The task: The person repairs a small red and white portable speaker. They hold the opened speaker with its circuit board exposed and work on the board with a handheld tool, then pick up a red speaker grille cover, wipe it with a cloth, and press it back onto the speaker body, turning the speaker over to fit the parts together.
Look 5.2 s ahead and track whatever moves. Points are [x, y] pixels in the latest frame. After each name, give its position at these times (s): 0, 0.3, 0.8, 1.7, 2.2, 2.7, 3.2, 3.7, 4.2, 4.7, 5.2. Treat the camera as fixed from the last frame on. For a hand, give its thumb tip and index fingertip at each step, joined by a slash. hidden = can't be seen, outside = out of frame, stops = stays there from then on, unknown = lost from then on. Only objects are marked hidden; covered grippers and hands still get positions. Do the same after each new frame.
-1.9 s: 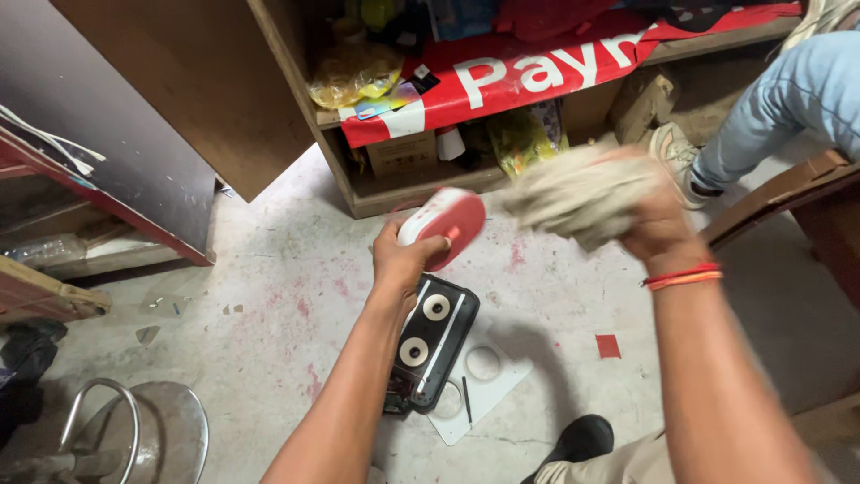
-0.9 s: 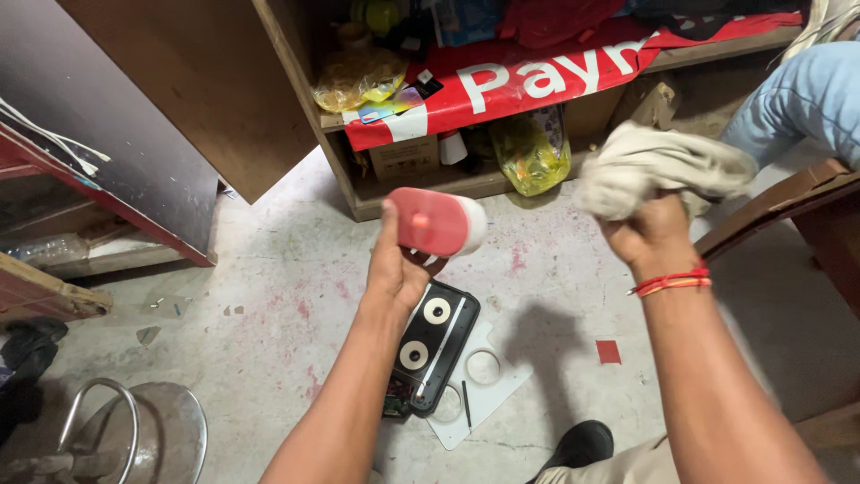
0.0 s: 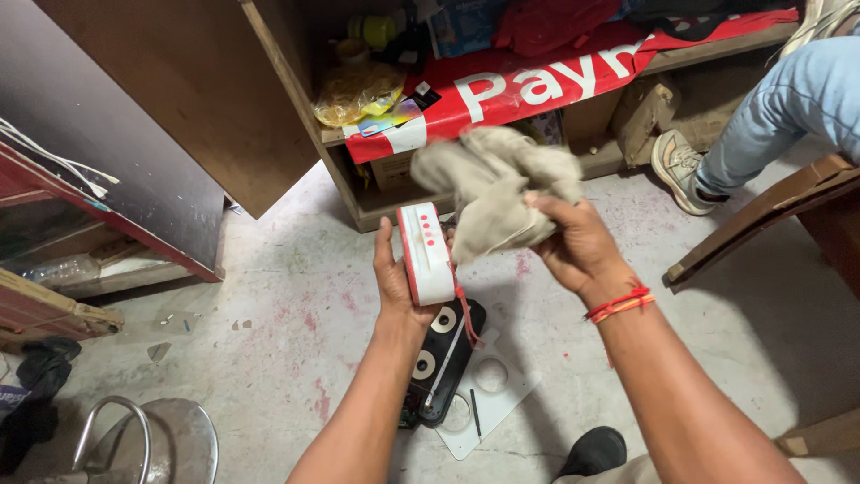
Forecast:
red and white portable speaker: [425, 254] [432, 263] [419, 233] [375, 220] [382, 224] [417, 225] [397, 223] [405, 233] stops
beige cloth rag: [500, 188] [469, 239] [794, 84] [526, 186] [587, 101] [688, 67] [464, 276] [480, 310] [425, 208] [416, 216] [429, 223]
left hand: [383, 218]/[438, 218] [410, 222]/[453, 223] [374, 213]/[419, 204] [329, 205]/[378, 186] [353, 214]/[399, 198] [410, 218]/[404, 202] [359, 206]/[371, 194] [360, 206]/[389, 201] [422, 236]/[433, 227] [390, 221]/[389, 206] [391, 218]/[397, 206]
right hand: [538, 199]/[528, 178] [469, 252]/[461, 216] [764, 128]/[817, 108] [551, 223]/[558, 172] [641, 179]/[659, 138] [688, 163]/[719, 134] [494, 266]/[480, 235] [492, 275]/[480, 260] [465, 258]/[457, 206] [458, 276]/[433, 239] [464, 270]/[446, 248]

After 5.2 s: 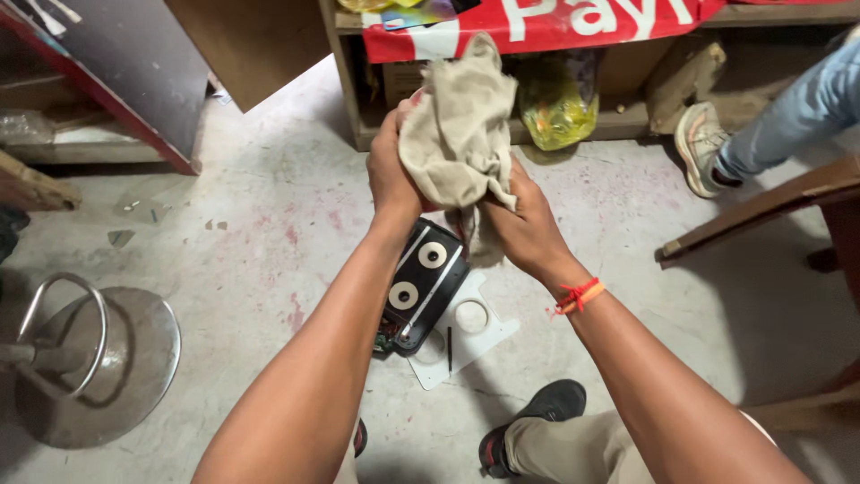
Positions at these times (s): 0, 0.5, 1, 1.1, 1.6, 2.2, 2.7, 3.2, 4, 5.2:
red and white portable speaker: [419, 148] [429, 140] [425, 138] [425, 113] [410, 123] [473, 179] [526, 156] [461, 188] [501, 145] [495, 154]
beige cloth rag: [460, 134] [568, 134] [527, 140] [464, 154] [451, 172] [515, 140] [538, 199] [505, 213] [625, 131] [533, 164]
left hand: [414, 124]/[422, 111] [383, 115]/[427, 120] [381, 116]/[426, 116] [379, 107]/[419, 119] [365, 104]/[396, 108] [438, 137]/[464, 116] [354, 113]/[421, 96] [392, 126]/[434, 106] [496, 167]/[494, 136] [463, 142]/[471, 112]
right hand: [487, 195]/[473, 166] [616, 106]/[581, 90] [546, 144]/[545, 118] [489, 185]/[488, 158] [461, 222]/[451, 209] [498, 172]/[494, 152] [588, 154]/[494, 160] [498, 173]/[463, 188] [653, 114]/[649, 107] [564, 140]/[541, 133]

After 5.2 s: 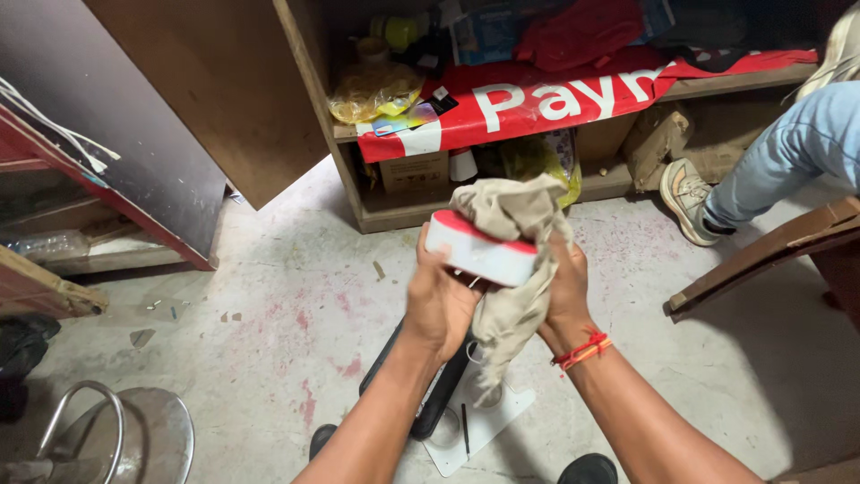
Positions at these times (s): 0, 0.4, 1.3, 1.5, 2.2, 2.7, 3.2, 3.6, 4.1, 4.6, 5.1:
red and white portable speaker: [481, 249] [475, 303] [451, 273] [430, 267] [433, 272] [431, 272] [432, 276] [441, 285] [460, 276] [450, 275] [452, 275]
beige cloth rag: [517, 255] [502, 259] [540, 290] [539, 359] [538, 433] [541, 405] stops
clear tape strip: hidden hidden hidden [425, 262] [427, 267] [427, 267] [432, 274] [437, 281] [462, 271] stops
left hand: [449, 244]/[456, 211] [440, 237]/[483, 247] [398, 220]/[460, 231] [370, 229]/[412, 227] [375, 232]/[414, 233] [376, 232]/[415, 233] [374, 224]/[442, 224] [391, 222]/[462, 239] [416, 225]/[453, 237] [431, 241]/[432, 237] [419, 237]/[433, 237]
right hand: [546, 225]/[525, 219] [520, 228]/[532, 227] [557, 252]/[557, 255] [530, 333]/[533, 310] [542, 399]/[546, 390] [529, 404]/[549, 374] [522, 257]/[522, 258] [482, 271]/[484, 265] [481, 275]/[480, 267] [475, 277]/[473, 269] [483, 271]/[478, 263]

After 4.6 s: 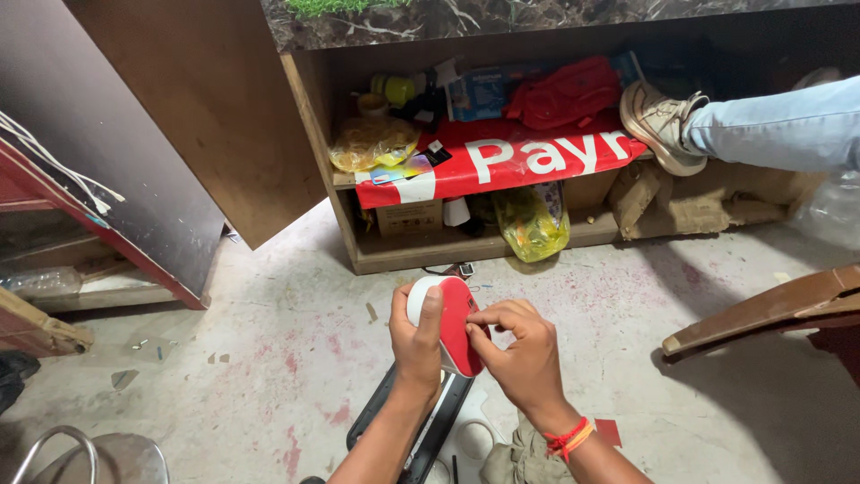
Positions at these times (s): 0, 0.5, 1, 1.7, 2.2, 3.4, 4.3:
red and white portable speaker: [449, 325] [451, 324] [456, 333] [459, 351] [461, 347] [454, 343] [432, 307]
clear tape strip: [465, 321] [467, 319] [472, 327] [474, 350] [476, 343] [480, 316] [486, 303]
left hand: [431, 291]/[431, 286] [419, 286]/[432, 287] [437, 290]/[443, 291] [452, 297]/[450, 314] [454, 294]/[455, 299] [417, 294]/[456, 306] [403, 294]/[401, 306]
right hand: [474, 328]/[472, 320] [482, 322]/[477, 314] [481, 335]/[479, 325] [479, 353]/[488, 347] [487, 334]/[496, 332] [505, 300]/[500, 305] [509, 298]/[507, 305]

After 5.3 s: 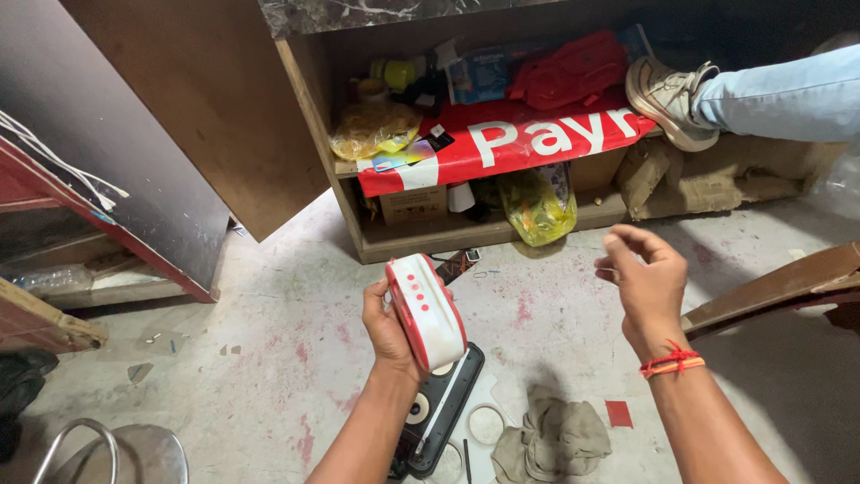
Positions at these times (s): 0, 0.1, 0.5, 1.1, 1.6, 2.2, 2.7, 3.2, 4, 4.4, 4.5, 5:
red and white portable speaker: [426, 312] [428, 314] [452, 323] [462, 324] [466, 306] [465, 295] [469, 303] [468, 303] [469, 291] [469, 295] stops
clear tape strip: [609, 242] [584, 226] hidden hidden hidden hidden hidden hidden hidden hidden hidden hidden
left hand: [385, 277]/[428, 267] [390, 277]/[434, 272] [416, 282]/[458, 275] [442, 284]/[455, 280] [455, 281]/[438, 274] [445, 272]/[433, 269] [451, 277]/[437, 275] [463, 282]/[440, 276] [478, 286]/[443, 270] [469, 283]/[441, 271] [473, 285]/[443, 270] [482, 287]/[450, 270]
right hand: [610, 240]/[612, 234] [627, 235]/[626, 227] [545, 270]/[544, 259] [503, 313]/[505, 316] [499, 322]/[505, 324] [508, 297]/[507, 295] [494, 310]/[489, 300] [487, 307]/[487, 298] [491, 302]/[497, 291] [495, 300]/[491, 275] [504, 298]/[495, 273] [507, 297]/[507, 289]

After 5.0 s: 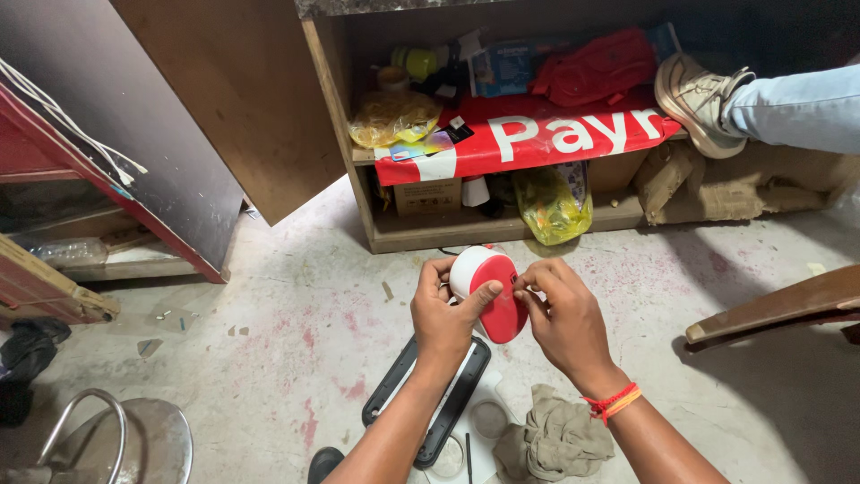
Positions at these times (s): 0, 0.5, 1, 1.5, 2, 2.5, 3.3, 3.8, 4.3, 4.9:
red and white portable speaker: [489, 292] [478, 288] [481, 290] [482, 288] [444, 270] [417, 267] [482, 323] [512, 335] [480, 309] [479, 309]
clear tape strip: hidden [498, 298] [500, 297] [507, 299] [486, 293] [530, 284] [564, 253] [605, 272] [683, 233] [638, 237]
left hand: [498, 282]/[465, 263] [488, 273]/[453, 264] [501, 282]/[461, 267] [506, 287]/[463, 268] [416, 250]/[410, 262] [366, 263]/[394, 251] [473, 284]/[512, 294] [501, 292]/[536, 313] [442, 260]/[517, 278] [440, 260]/[517, 273]
right hand: [523, 293]/[524, 285] [511, 299]/[508, 298] [504, 299]/[505, 289] [503, 299]/[499, 298] [492, 306]/[491, 307] [531, 279]/[532, 279] [619, 233]/[616, 235] [699, 232]/[703, 239] [714, 233]/[705, 236] [645, 241]/[656, 233]

